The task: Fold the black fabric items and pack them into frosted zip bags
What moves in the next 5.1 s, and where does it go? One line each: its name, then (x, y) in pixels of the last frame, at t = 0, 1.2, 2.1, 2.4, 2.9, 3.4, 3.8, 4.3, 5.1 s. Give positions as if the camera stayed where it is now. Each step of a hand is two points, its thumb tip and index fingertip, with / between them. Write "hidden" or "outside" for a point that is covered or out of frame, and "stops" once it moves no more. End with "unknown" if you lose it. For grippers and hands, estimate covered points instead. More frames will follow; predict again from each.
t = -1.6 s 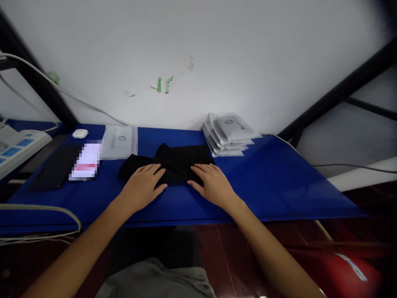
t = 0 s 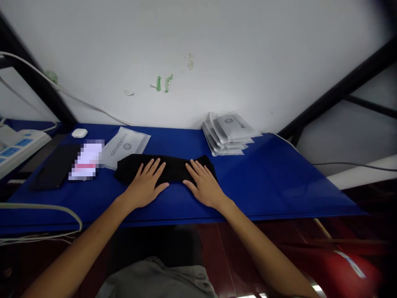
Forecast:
black fabric item: (171, 169) (171, 170) (171, 171) (171, 171) (170, 170) (159, 171) (160, 171) (163, 173) (177, 177)
left hand: (168, 182)/(165, 163) (160, 174)/(161, 162) (136, 167)/(136, 158) (134, 168)/(135, 158) (132, 167)/(132, 157) (131, 166)/(131, 157) (132, 167)/(132, 157) (128, 168)/(131, 161) (128, 170)/(128, 162)
right hand: (183, 181)/(185, 164) (190, 172)/(193, 159) (211, 171)/(221, 174) (212, 171)/(215, 171) (216, 166)/(223, 158) (178, 170)/(179, 158) (175, 176)/(175, 163) (190, 176)/(183, 165) (196, 172)/(209, 172)

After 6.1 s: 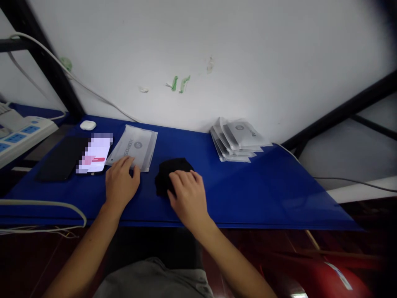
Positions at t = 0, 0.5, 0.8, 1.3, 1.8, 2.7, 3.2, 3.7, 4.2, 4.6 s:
black fabric item: (174, 176) (171, 179) (172, 180) (191, 177) (192, 176) (199, 179) stops
frosted zip bag: (135, 148) (135, 148) (135, 148) (135, 148) (135, 148) (135, 148) (135, 148) (136, 147) (164, 150) (167, 148)
left hand: (136, 166)/(135, 157) (135, 165)/(135, 157) (135, 165)/(135, 158) (136, 166)/(135, 158) (137, 167)/(137, 159) (147, 168)/(146, 162) (151, 167)/(146, 162) (149, 158)/(147, 162) (154, 166)/(156, 166) (156, 158)/(158, 159)
right hand: (173, 185)/(168, 177) (158, 177)/(175, 160) (157, 181)/(171, 163) (189, 186)/(179, 163) (179, 174)/(184, 159) unknown

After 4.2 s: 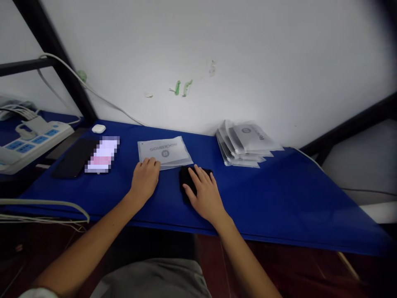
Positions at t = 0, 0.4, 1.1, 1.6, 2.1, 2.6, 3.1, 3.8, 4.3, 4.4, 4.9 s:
black fabric item: (194, 184) (194, 184) (194, 184) (194, 184) (194, 184) (186, 191) (187, 190) (185, 187) (178, 180) (178, 180) (175, 175)
frosted zip bag: (164, 153) (168, 150) (171, 152) (172, 152) (172, 152) (171, 151) (172, 152) (173, 155) (174, 156) (172, 155) (165, 150)
left hand: (155, 168)/(157, 169) (157, 161)/(160, 161) (161, 162)/(162, 165) (160, 161)/(163, 161) (159, 161)/(163, 161) (159, 161)/(162, 162) (159, 161)/(162, 162) (160, 163)/(164, 163) (160, 164)/(163, 168) (161, 164)/(164, 167) (167, 162)/(166, 166)
right hand: (185, 185)/(188, 169) (186, 185)/(188, 169) (183, 190)/(186, 174) (179, 196)/(185, 173) (177, 212)/(182, 178) (190, 206)/(184, 183) (197, 207)/(184, 181) (197, 190)/(181, 183) (184, 188)/(177, 186) (183, 186)/(176, 183) (179, 181)/(170, 179)

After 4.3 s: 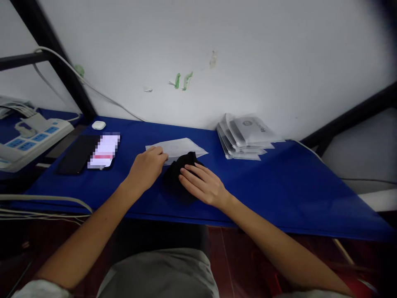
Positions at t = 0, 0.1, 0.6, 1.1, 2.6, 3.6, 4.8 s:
black fabric item: (182, 171) (181, 172) (178, 169) (181, 161) (181, 181) stops
frosted zip bag: (176, 150) (174, 149) (167, 144) (161, 144) (161, 149) (168, 144) (169, 142)
left hand: (163, 158)/(165, 162) (164, 158)/(166, 161) (169, 156)/(169, 160) (160, 155)/(162, 159) (150, 155)/(157, 155) (164, 160)/(170, 159) (161, 149)/(163, 150)
right hand: (187, 180)/(180, 178) (186, 179)/(179, 176) (182, 175)/(173, 173) (190, 165)/(176, 157) (179, 153)/(179, 157) (179, 157)/(174, 147) (175, 156)/(169, 141)

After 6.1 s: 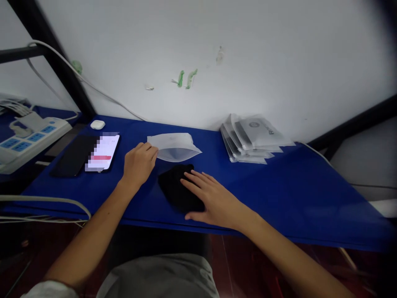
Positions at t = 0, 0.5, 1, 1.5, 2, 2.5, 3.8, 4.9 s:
black fabric item: (181, 188) (179, 185) (178, 184) (181, 174) (187, 162) (180, 163) (169, 151) (173, 156)
frosted zip bag: (174, 146) (173, 146) (174, 146) (180, 149) (172, 145) (168, 142) (166, 150) (172, 154)
left hand: (157, 150)/(157, 154) (157, 151)/(158, 154) (157, 151)/(159, 154) (163, 154)/(166, 157) (165, 159)/(167, 162) (169, 160)/(171, 164) (164, 170)/(172, 170) (155, 173)/(162, 168)
right hand: (186, 213)/(180, 179) (188, 201)/(173, 177) (186, 187)/(173, 179) (191, 180)/(177, 177) (197, 167)/(187, 152) (183, 165)/(172, 157) (172, 152)/(165, 146) (185, 178)/(179, 165)

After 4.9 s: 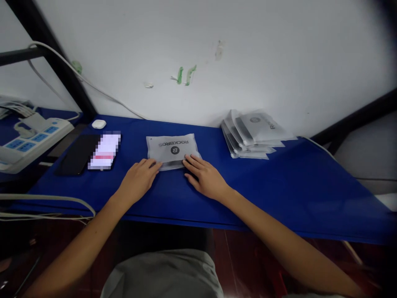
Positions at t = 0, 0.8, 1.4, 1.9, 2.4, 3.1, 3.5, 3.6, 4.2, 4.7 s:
black fabric item: (174, 152) (175, 156) (183, 153) (183, 153) (183, 151) (183, 149) (186, 153) hidden hidden hidden
frosted zip bag: (173, 151) (172, 152) (178, 155) (178, 154) (176, 154) (179, 153) (185, 154) (187, 153) (185, 156) (182, 154)
left hand: (157, 170)/(163, 165) (143, 157)/(157, 154) (149, 153)/(161, 155) (146, 155)/(160, 154) (151, 151)/(158, 149) (151, 150)/(154, 151) (155, 152)/(159, 155) (157, 153)/(161, 156) stops
right hand: (187, 174)/(181, 162) (193, 162)/(189, 159) (200, 161)/(196, 162) (196, 159)/(196, 154) (201, 152)/(198, 156) (205, 150)/(205, 154) (177, 156)/(173, 147) (168, 155)/(164, 151) (174, 154)/(172, 157) (181, 153)/(178, 156)

